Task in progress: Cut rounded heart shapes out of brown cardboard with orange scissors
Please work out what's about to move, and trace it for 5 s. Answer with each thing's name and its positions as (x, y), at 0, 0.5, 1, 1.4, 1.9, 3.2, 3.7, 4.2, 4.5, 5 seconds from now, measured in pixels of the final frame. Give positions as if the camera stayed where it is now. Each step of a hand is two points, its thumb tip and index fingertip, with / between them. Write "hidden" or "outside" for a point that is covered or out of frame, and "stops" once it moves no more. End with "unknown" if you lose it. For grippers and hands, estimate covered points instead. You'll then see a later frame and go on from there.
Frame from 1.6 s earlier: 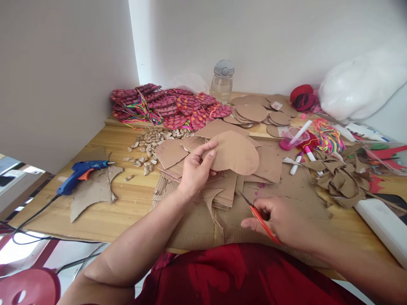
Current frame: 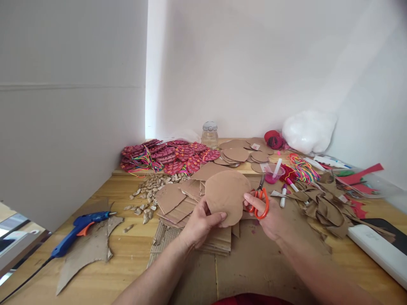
orange-handled scissors: (260, 198) (256, 213) (266, 200) (254, 210) (249, 210) (248, 214) (248, 215) stops
smooth cardboard heart: (227, 195) (224, 213) (224, 190) (213, 181) (212, 179) (232, 149) stops
left hand: (227, 212)/(221, 195) (214, 197)/(212, 186) (219, 201)/(210, 193) (214, 197)/(202, 191) (211, 194)/(200, 191) (231, 150)/(229, 151) (191, 201)/(189, 195) (160, 231)/(163, 224) (161, 229)/(163, 228) (155, 229)/(153, 219)
right hand: (243, 195)/(246, 203) (240, 211)/(246, 220) (254, 195)/(252, 205) (238, 206)/(244, 216) (234, 211)/(241, 217) (236, 212)/(243, 220) (236, 210)/(239, 217) (236, 216)/(239, 219) (234, 218)/(240, 221) (233, 219)/(238, 220)

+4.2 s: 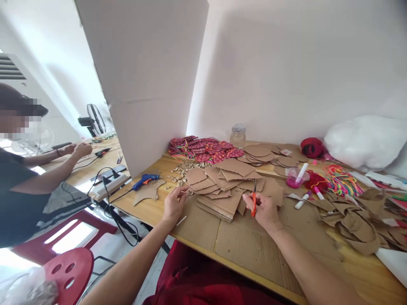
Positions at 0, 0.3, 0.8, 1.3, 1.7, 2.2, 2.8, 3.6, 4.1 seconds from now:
orange-handled scissors: (254, 199) (253, 200) (253, 201) (252, 202) (247, 206) (247, 205) (257, 194) (265, 193) (270, 192)
ridged cardboard piece with white label: (195, 175) (195, 175) (195, 175) (197, 173) (198, 172) (183, 159) (241, 176) (244, 181) (247, 180)
left hand: (187, 193)/(189, 189) (188, 191)/(189, 192) (184, 191)/(183, 185) (196, 178)/(185, 169) (201, 176)/(189, 168) (185, 161)/(185, 162) (242, 182)/(240, 180) (239, 183)/(239, 181) (232, 175)/(231, 183)
right hand: (242, 194)/(247, 201) (241, 196)/(247, 203) (240, 198)/(246, 203) (238, 201)/(245, 206) (236, 205)/(243, 211) (236, 203)/(242, 209) (246, 191)/(249, 198) (256, 186)/(256, 194) (259, 185)/(263, 196)

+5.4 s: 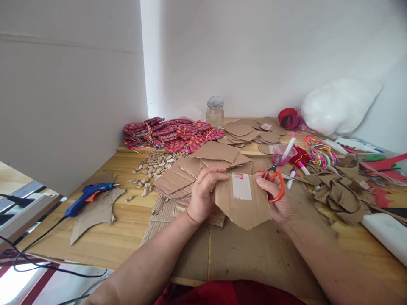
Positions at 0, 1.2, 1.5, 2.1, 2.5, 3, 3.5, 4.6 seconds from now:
orange-handled scissors: (273, 179) (265, 182) (260, 186) (278, 175) (270, 179) (269, 182) (271, 181) (258, 188)
ridged cardboard piece with white label: (243, 199) (234, 196) (232, 204) (243, 185) (232, 169) (236, 172) (237, 172) (228, 175)
left hand: (226, 181)/(227, 178) (223, 173)/(221, 177) (233, 183)/(226, 187) (210, 169)/(212, 157) (225, 178)/(222, 181) (220, 171)/(218, 182) (203, 160)/(213, 172) (231, 182)/(227, 175)
right hand: (257, 178)/(255, 181) (249, 181)/(250, 184) (243, 188)/(245, 190) (261, 172)/(263, 177) (261, 169)/(257, 181) (252, 178)/(255, 182) (254, 176)/(262, 184) (242, 186)/(246, 196)

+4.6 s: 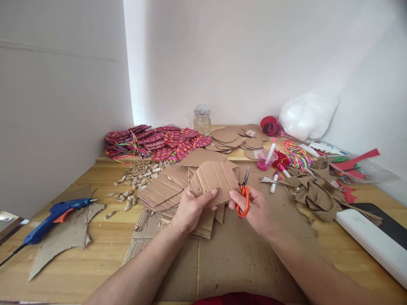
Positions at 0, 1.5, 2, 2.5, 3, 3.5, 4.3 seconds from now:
orange-handled scissors: (244, 194) (240, 202) (241, 204) stops
ridged cardboard piece with white label: (215, 182) (207, 179) (208, 179) (209, 180) stops
left hand: (217, 190)/(214, 182) (209, 181)/(203, 176) (209, 183)/(205, 180) (211, 184)/(207, 179) (211, 184)/(206, 180) (213, 186)/(209, 182) (213, 185)/(207, 186)
right hand: (229, 193)/(234, 202) (228, 200)/(240, 205) (231, 198)/(236, 212) (232, 197)/(242, 213) (231, 197)/(242, 212) (232, 195)/(244, 212) (231, 197)/(241, 213)

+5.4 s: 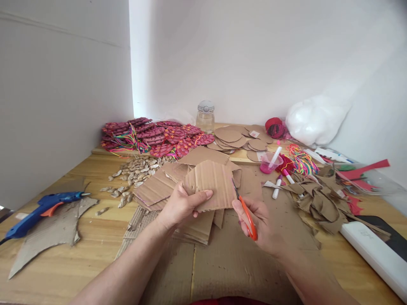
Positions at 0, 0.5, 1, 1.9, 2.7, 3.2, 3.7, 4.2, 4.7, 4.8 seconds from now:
ridged cardboard piece with white label: (211, 186) (211, 188) (210, 188) (208, 192) (209, 196) (208, 194) (215, 182) (211, 188) stops
left hand: (214, 191)/(209, 188) (214, 195)/(207, 197) (212, 194)/(206, 193) (209, 199)/(199, 200) (208, 203)/(199, 201) (208, 204)/(199, 201) (213, 187)/(210, 186) (221, 194)/(212, 200) (221, 194)/(211, 198) (220, 193)/(212, 194)

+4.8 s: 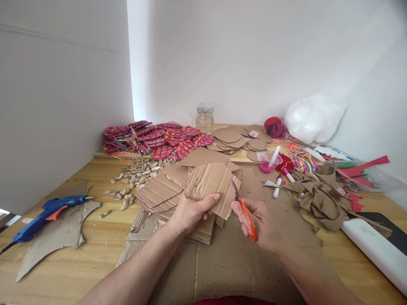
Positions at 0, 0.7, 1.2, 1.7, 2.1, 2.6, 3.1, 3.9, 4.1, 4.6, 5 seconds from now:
orange-handled scissors: (245, 212) (245, 214) (245, 212) (251, 215) (244, 211) (255, 199) (245, 210) stops
ridged cardboard piece with white label: (212, 188) (211, 190) (211, 191) (214, 196) (202, 180) (217, 198) (205, 183) (212, 192) stops
left hand: (221, 193)/(213, 194) (219, 192)/(214, 183) (219, 191)/(213, 193) (221, 198)/(218, 199) (210, 183)/(205, 175) (226, 201)/(220, 203) (214, 186)/(209, 178) (220, 193)/(216, 193) stops
right hand: (231, 205)/(245, 220) (231, 204)/(239, 223) (234, 203)/(235, 221) (245, 213)/(237, 210) (239, 203)/(235, 221) (236, 201)/(240, 200) (230, 205)/(241, 214) (233, 202)/(237, 218) stops

